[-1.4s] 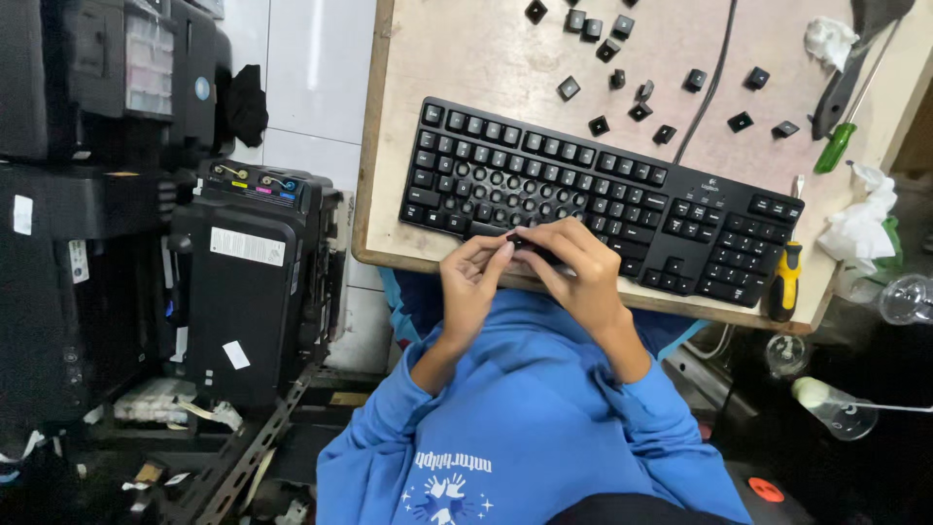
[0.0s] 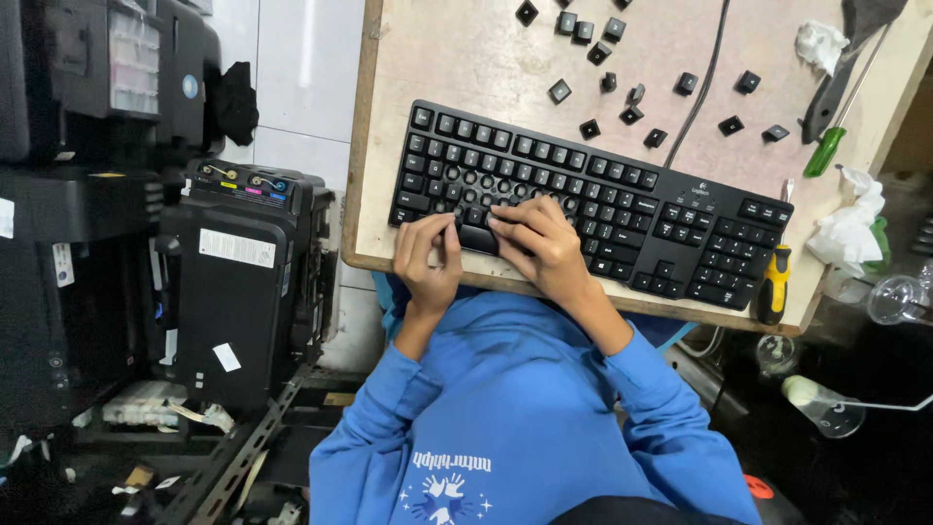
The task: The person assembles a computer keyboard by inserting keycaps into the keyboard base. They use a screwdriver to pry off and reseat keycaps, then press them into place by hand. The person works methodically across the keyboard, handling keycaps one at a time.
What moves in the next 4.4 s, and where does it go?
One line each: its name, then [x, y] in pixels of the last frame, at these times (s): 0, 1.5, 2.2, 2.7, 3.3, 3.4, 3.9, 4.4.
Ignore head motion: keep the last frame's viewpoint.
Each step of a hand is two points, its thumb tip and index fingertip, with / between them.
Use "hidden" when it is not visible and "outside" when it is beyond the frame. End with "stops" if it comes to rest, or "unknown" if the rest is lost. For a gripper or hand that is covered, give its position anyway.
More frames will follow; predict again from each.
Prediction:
black keycap: [491, 217] [468, 196] stops
right hand: [495, 227]/[493, 229] [469, 198]/[478, 201] [478, 194]/[483, 205] [467, 200]/[466, 198] [472, 201]/[476, 203] stops

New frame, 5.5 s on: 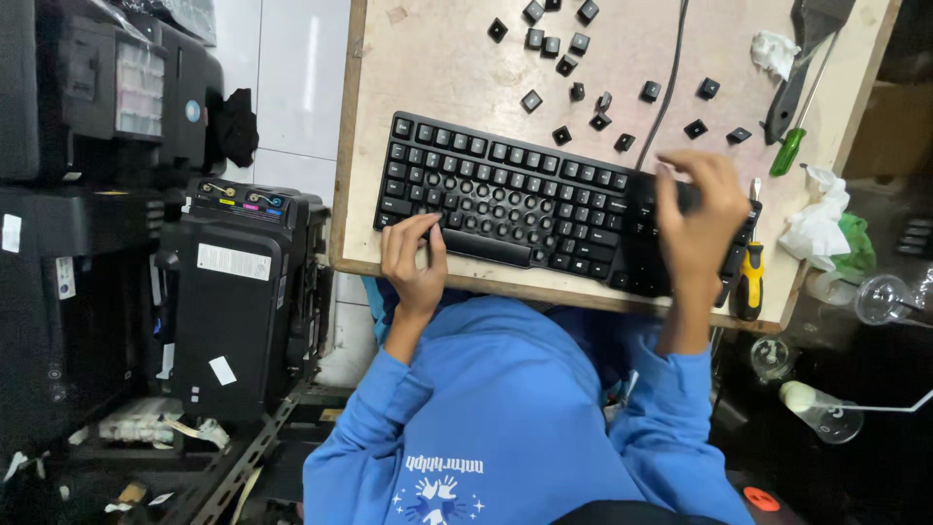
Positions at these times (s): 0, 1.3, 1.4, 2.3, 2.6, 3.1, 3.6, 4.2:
yellow and black screwdriver: [752, 265] [525, 242] [520, 234] [516, 234] [514, 240] [517, 233] [516, 235] [525, 221]
left hand: [433, 222]/[439, 218] [456, 232]/[456, 219] [457, 232]/[457, 220] [457, 230]/[457, 217] [456, 229]/[456, 216] [456, 227]/[456, 217] [453, 214]/[449, 192] [455, 210]/[456, 190]
right hand: [661, 161]/[659, 159] [529, 252]/[538, 240] [528, 245]/[535, 226] [520, 243]/[521, 225] [516, 245]/[514, 228] [519, 243]/[520, 222] [526, 246]/[520, 226] [531, 230]/[538, 212]

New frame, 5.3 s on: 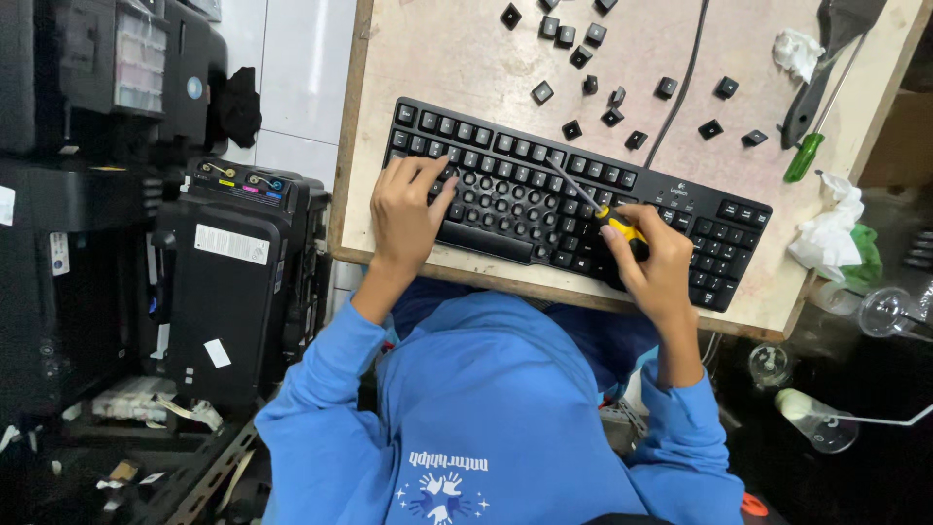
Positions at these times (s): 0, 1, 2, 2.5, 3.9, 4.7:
yellow and black screwdriver: [608, 217] [626, 242] [638, 243] [649, 236] [525, 210] [568, 241]
left hand: [452, 177]/[447, 162] [456, 182]/[451, 167] [453, 180]/[454, 190] [466, 181]/[459, 178] [456, 180]/[445, 168] [459, 177]/[442, 158]
right hand: [605, 229]/[616, 214] [627, 249]/[632, 242] [637, 248]/[643, 240] [647, 243]/[657, 234] [527, 223]/[531, 204] [568, 251]/[574, 237]

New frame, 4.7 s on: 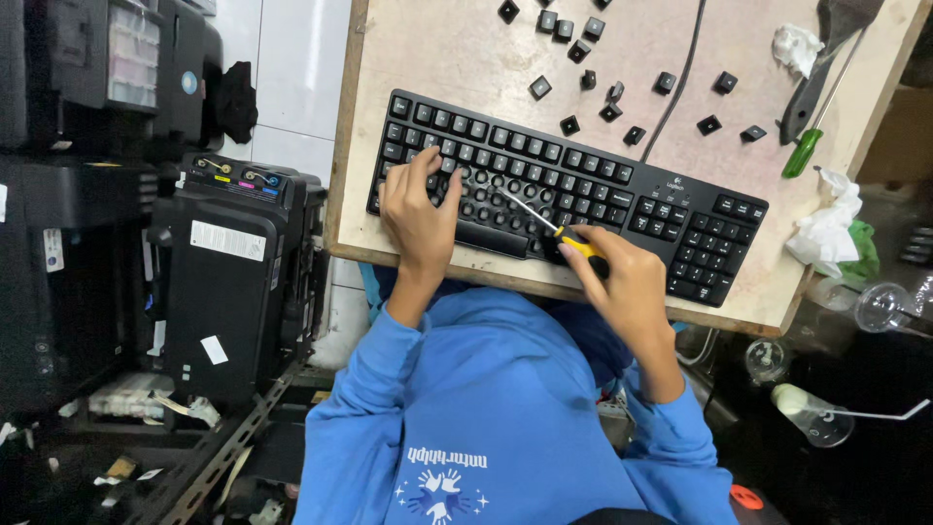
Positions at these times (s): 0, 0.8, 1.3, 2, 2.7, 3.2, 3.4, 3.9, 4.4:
yellow and black screwdriver: [566, 238] [613, 229] [618, 225] [540, 239] [470, 188] [457, 185] stops
left hand: [456, 173]/[439, 154] [456, 181]/[445, 175] [453, 178]/[446, 175] [443, 177]/[438, 161] [445, 172]/[429, 152] [381, 151]/[375, 146] [380, 152]/[375, 145] [382, 149]/[377, 145] [447, 163]/[429, 113]
right hand: [565, 248]/[571, 234] [606, 235]/[615, 224] [611, 231]/[621, 222] [535, 249]/[543, 232] [472, 191]/[466, 177] stops

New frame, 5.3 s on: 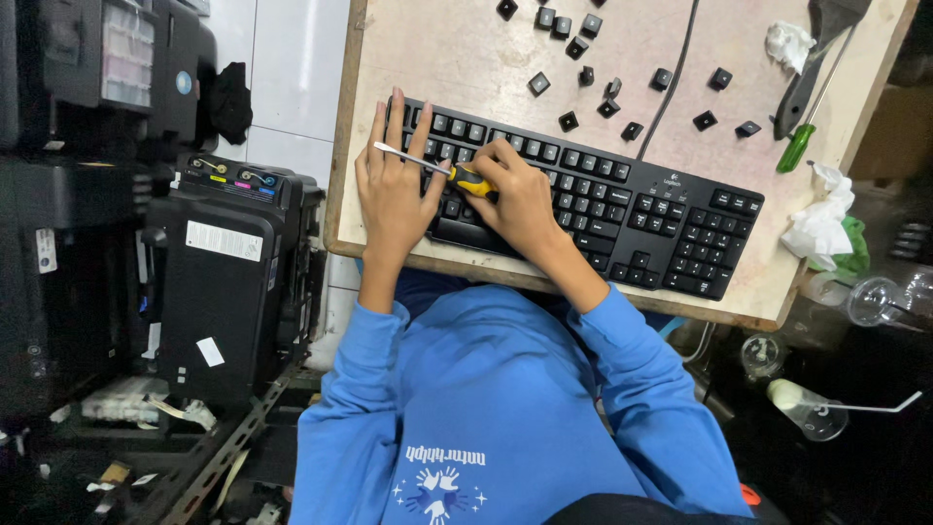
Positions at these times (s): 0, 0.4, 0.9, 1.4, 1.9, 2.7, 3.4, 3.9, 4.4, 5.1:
yellow and black screwdriver: [455, 174] [459, 171] [495, 145] [460, 169] [454, 170] [457, 170] [737, 168] [723, 165] stops
black keycap: hidden hidden hidden hidden hidden hidden [473, 179] [470, 205] [463, 192] [457, 176]
left hand: [445, 159]/[430, 106] [448, 169]/[430, 104] [456, 162]/[429, 104] [436, 154]/[427, 104] [441, 154]/[425, 103] [447, 158]/[425, 105] [482, 177]/[476, 170] [482, 209]/[476, 204] [456, 198]/[457, 194] [368, 164]/[381, 168]
right hand: [467, 190]/[476, 174] [462, 183]/[477, 173] [477, 168]/[491, 160] [462, 181]/[475, 170] [469, 184]/[478, 169] [459, 183]/[477, 174] [732, 179]/[739, 148] [633, 193]/[634, 180] [468, 195]/[466, 195] [461, 178]/[459, 183]

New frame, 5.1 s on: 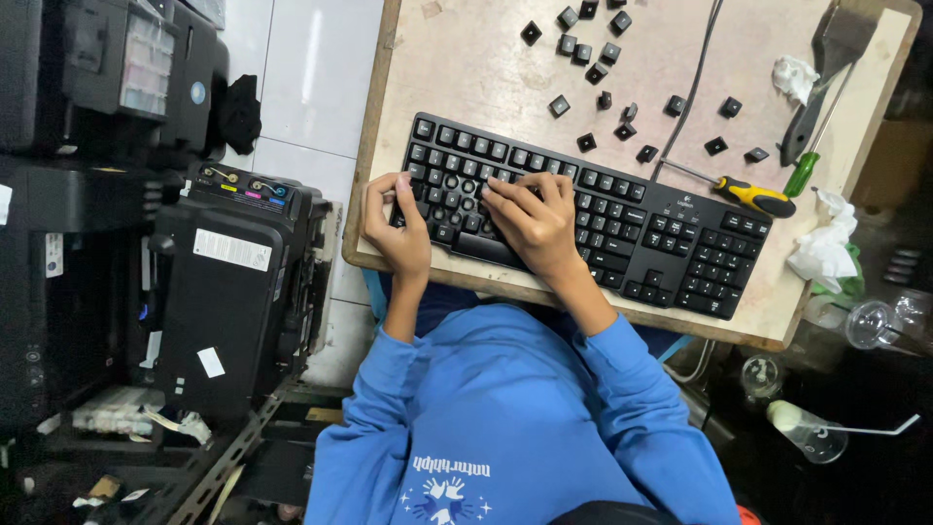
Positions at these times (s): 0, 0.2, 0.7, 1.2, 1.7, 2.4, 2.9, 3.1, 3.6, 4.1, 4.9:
left hand: [398, 175]/[409, 180] [398, 176]/[409, 180] [401, 173]/[410, 177] [401, 172]/[410, 176] [402, 170]/[410, 176] [401, 169]/[411, 176] [402, 170]/[410, 177] [402, 169]/[410, 175] [403, 168]/[411, 174] [403, 169]/[411, 176] [502, 195]/[481, 186]
right hand: [488, 192]/[486, 196] [491, 193]/[487, 196] [493, 192]/[488, 195] [494, 191]/[491, 195] [494, 192]/[489, 194] [497, 188]/[493, 183] [494, 190]/[490, 193] [494, 189]/[490, 197] [491, 192]/[491, 196] [490, 190]/[489, 192] [720, 179]/[718, 186]

